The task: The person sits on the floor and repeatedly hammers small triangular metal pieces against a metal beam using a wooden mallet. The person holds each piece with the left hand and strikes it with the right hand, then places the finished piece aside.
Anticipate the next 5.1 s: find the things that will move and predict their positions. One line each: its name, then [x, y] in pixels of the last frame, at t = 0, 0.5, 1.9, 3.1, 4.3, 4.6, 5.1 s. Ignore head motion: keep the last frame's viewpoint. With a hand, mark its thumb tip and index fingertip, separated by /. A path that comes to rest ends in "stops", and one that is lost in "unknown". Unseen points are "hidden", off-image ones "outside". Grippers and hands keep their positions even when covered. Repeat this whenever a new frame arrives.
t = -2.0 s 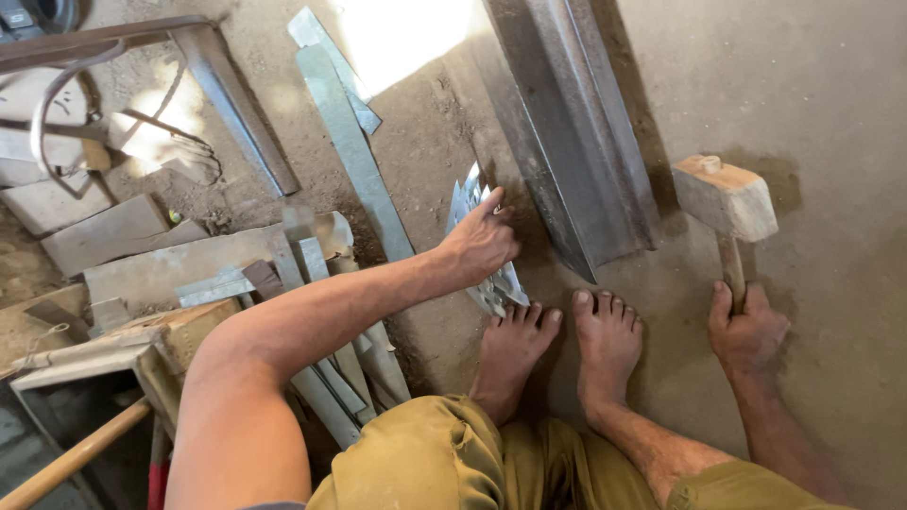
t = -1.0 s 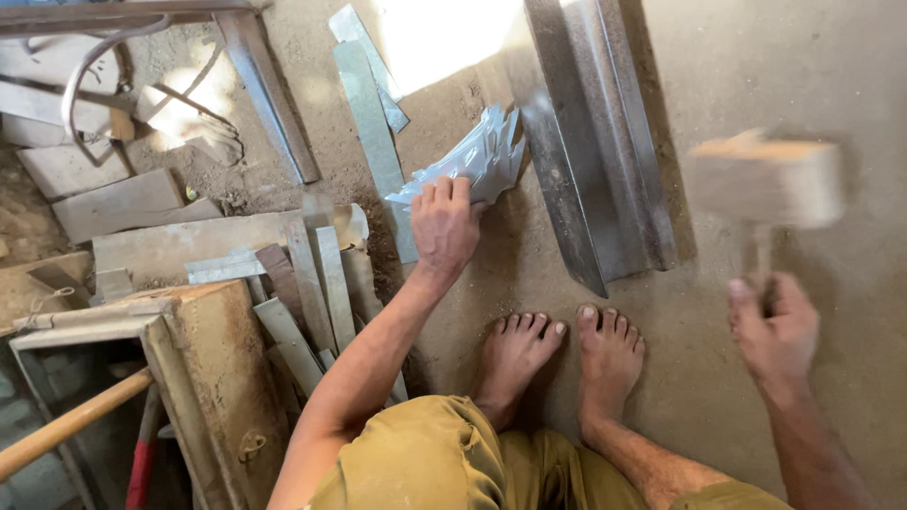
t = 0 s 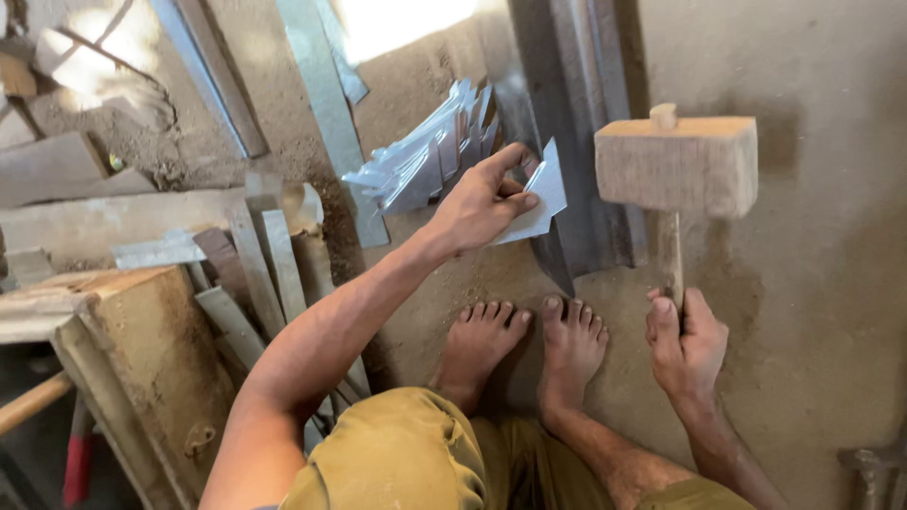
wooden mallet: [675, 177] [764, 258] [773, 205] [650, 193] [707, 155] [700, 180] [691, 207]
triangular sheet metal piece: [539, 198] [540, 199] [535, 193] [532, 193] [582, 148] [581, 148] [568, 202]
left hand: [536, 197]/[531, 177] [537, 202]/[535, 173] [528, 200]/[525, 184] [528, 204]/[510, 204] [570, 138]/[572, 114] [569, 135]/[572, 113] [560, 186]/[579, 186]
right hand: [660, 298]/[654, 301] [676, 322]/[671, 324] [678, 316]/[664, 317] [657, 292]/[626, 309] [676, 296]/[672, 286] [679, 302]/[680, 291] [674, 312]/[720, 278]

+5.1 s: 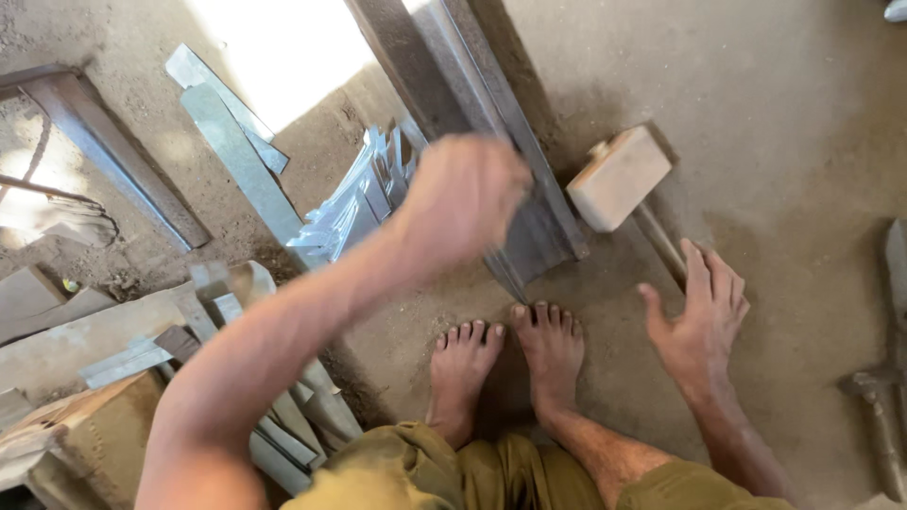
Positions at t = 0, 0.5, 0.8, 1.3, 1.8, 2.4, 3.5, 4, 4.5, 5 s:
wooden mallet: [624, 184] [619, 186] [639, 184] [609, 179] [584, 173] [770, 223] [821, 255] [575, 179] [653, 151] [623, 144]
triangular sheet metal piece: [507, 210] [504, 279] [465, 190] [468, 196] [469, 196] [471, 197] [475, 195] [467, 196] [521, 168] [535, 171]
left hand: [491, 200]/[510, 195] [491, 275]/[489, 267] [444, 194]/[442, 194] [447, 197]/[443, 201] [448, 197]/[444, 202] [452, 195]/[447, 199] [469, 201]/[437, 174] [476, 204]/[436, 184] [490, 187]/[482, 172] [509, 224]/[518, 188]
right hand: [635, 287]/[667, 245] [573, 294]/[576, 267] [665, 268]/[688, 254] [641, 290]/[628, 287] [628, 271]/[633, 288] [644, 298]/[639, 287] [750, 290]/[689, 294] [619, 273]/[610, 301] [633, 245]/[616, 256] [632, 259]/[625, 244]

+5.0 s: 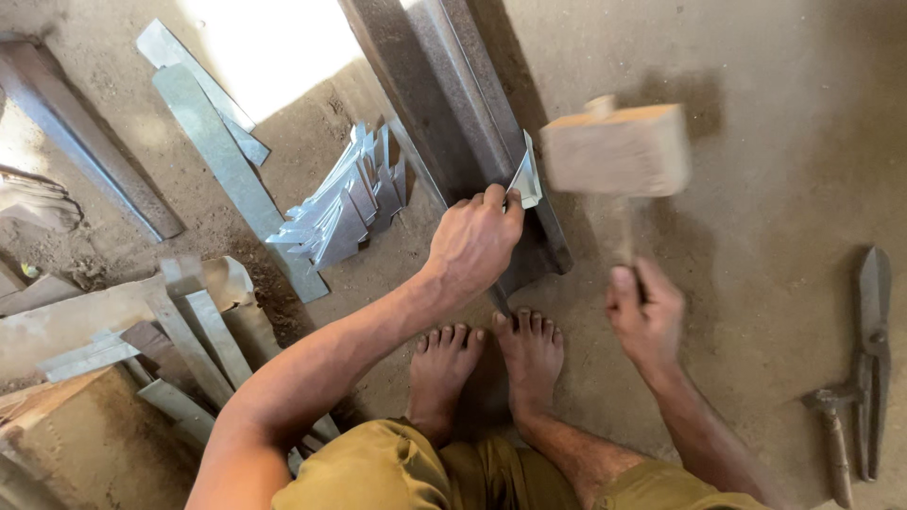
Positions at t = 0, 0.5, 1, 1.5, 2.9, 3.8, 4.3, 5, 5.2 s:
wooden mallet: [616, 159] [573, 177] [684, 190] [511, 255] [546, 166] [723, 265] [573, 162] [545, 177] [542, 193]
triangular sheet metal piece: [526, 176] [521, 182] [565, 173] [640, 188] stops
triangular sheet metal piece: hidden hidden hidden hidden [460, 227] [462, 213] [459, 213] [460, 207] [462, 218]
left hand: [496, 229]/[508, 193] [493, 231]/[505, 192] [521, 231]/[540, 196] [357, 255]/[331, 217] [461, 221]/[455, 199] [456, 219]/[450, 193] [456, 220]/[447, 204] [458, 218]/[438, 217] [464, 218]/[446, 221]
right hand: [616, 274]/[610, 257] [610, 279]/[614, 263] [649, 289]/[642, 288] [550, 320]/[558, 298] [595, 270]/[598, 276] [620, 325]/[614, 318] [602, 279]/[596, 297] [577, 282]/[572, 294] [578, 278]/[573, 304]

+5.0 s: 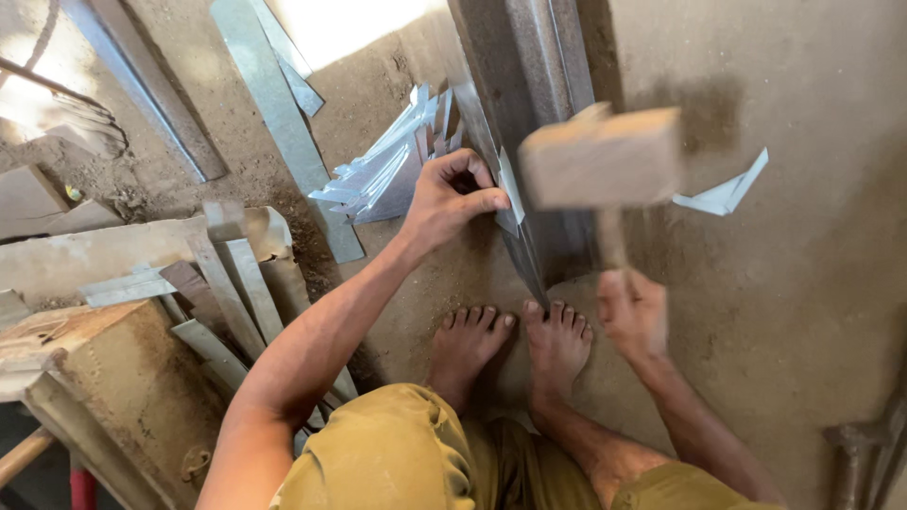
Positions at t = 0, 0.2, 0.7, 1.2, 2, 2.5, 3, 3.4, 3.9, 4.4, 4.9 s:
wooden mallet: [602, 167] [595, 184] [748, 155] [697, 180] [649, 195] [655, 202] [733, 225] [592, 215] [787, 219] [816, 298] [622, 143]
triangular sheet metal piece: [509, 188] [509, 200] [582, 152] [571, 154] [571, 183] [546, 274] [501, 171] [491, 163] [504, 168] stops
left hand: [505, 199]/[484, 195] [513, 201]/[491, 201] [557, 124]/[556, 105] [553, 140]/[550, 119] [544, 174]/[556, 169] [531, 262]/[530, 251] [482, 171]/[475, 169] stops
right hand: [616, 283]/[607, 293] [617, 278]/[605, 303] [702, 289]/[707, 260] [669, 301]/[681, 267] [650, 299]/[690, 267] [604, 292]/[615, 275] [672, 318]/[668, 309] [628, 303]/[645, 301] [676, 320]/[662, 314] [673, 318]/[647, 306] [646, 268]/[627, 275]

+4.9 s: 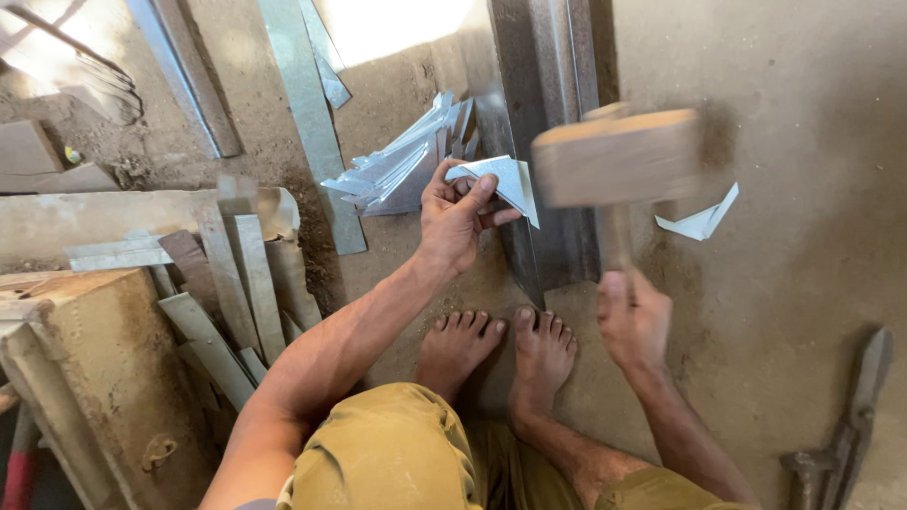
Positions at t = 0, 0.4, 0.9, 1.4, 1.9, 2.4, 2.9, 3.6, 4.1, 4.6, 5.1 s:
wooden mallet: [616, 167] [674, 177] [751, 232] [811, 198] [691, 172] [736, 186] [650, 193] [730, 214] [575, 232] [652, 223] [670, 233]
triangular sheet metal piece: [505, 181] [507, 180] [517, 180] [517, 175] [512, 179] [611, 171] [607, 176] [615, 176] [717, 211] stops
triangular sheet metal piece: hidden hidden hidden hidden hidden hidden hidden hidden hidden [434, 165] [507, 206]
left hand: [489, 178]/[481, 175] [490, 175]/[482, 169] [515, 191]/[481, 163] [515, 192]/[486, 164] [518, 191]/[487, 155] [552, 216]/[567, 191] [543, 224]/[558, 192] [555, 229]/[578, 200] [416, 210]/[419, 182] [429, 189]/[435, 181] [497, 195]/[501, 181]
right hand: [632, 283]/[612, 291] [631, 284]/[612, 303] [668, 313]/[622, 306] [678, 298]/[622, 297] [633, 284]/[613, 298] [670, 295]/[672, 266] [643, 301]/[658, 273] [672, 308]/[678, 284] [578, 318]/[590, 294] [626, 323]/[629, 296] [637, 322]/[645, 297]

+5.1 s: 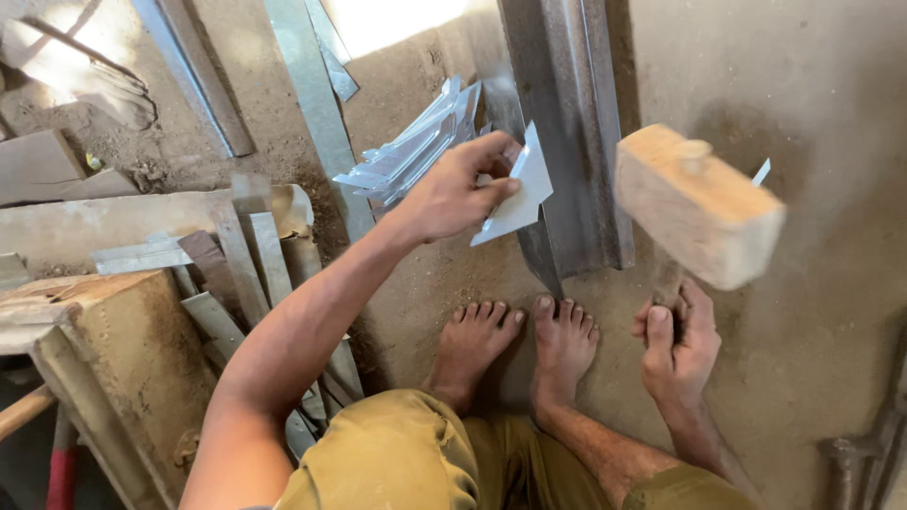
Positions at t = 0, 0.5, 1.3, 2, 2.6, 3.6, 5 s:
wooden mallet: [696, 213] [651, 164] [647, 160] [667, 210] [732, 185] [730, 193] [667, 179]
triangular sheet metal piece: [522, 193] [522, 190] [524, 188] [527, 181] [525, 182] [548, 173] [578, 157]
left hand: [512, 182]/[515, 167] [523, 188]/[523, 169] [519, 188]/[523, 162] [519, 188]/[516, 169] [520, 191]/[507, 178] [560, 213]/[540, 199] [569, 134]/[561, 116]
right hand: [662, 307]/[670, 281] [649, 289]/[647, 272] [657, 286]/[662, 267] [649, 297]/[643, 296] [655, 272]/[632, 283] [673, 290]/[660, 289] [650, 302]/[681, 272]

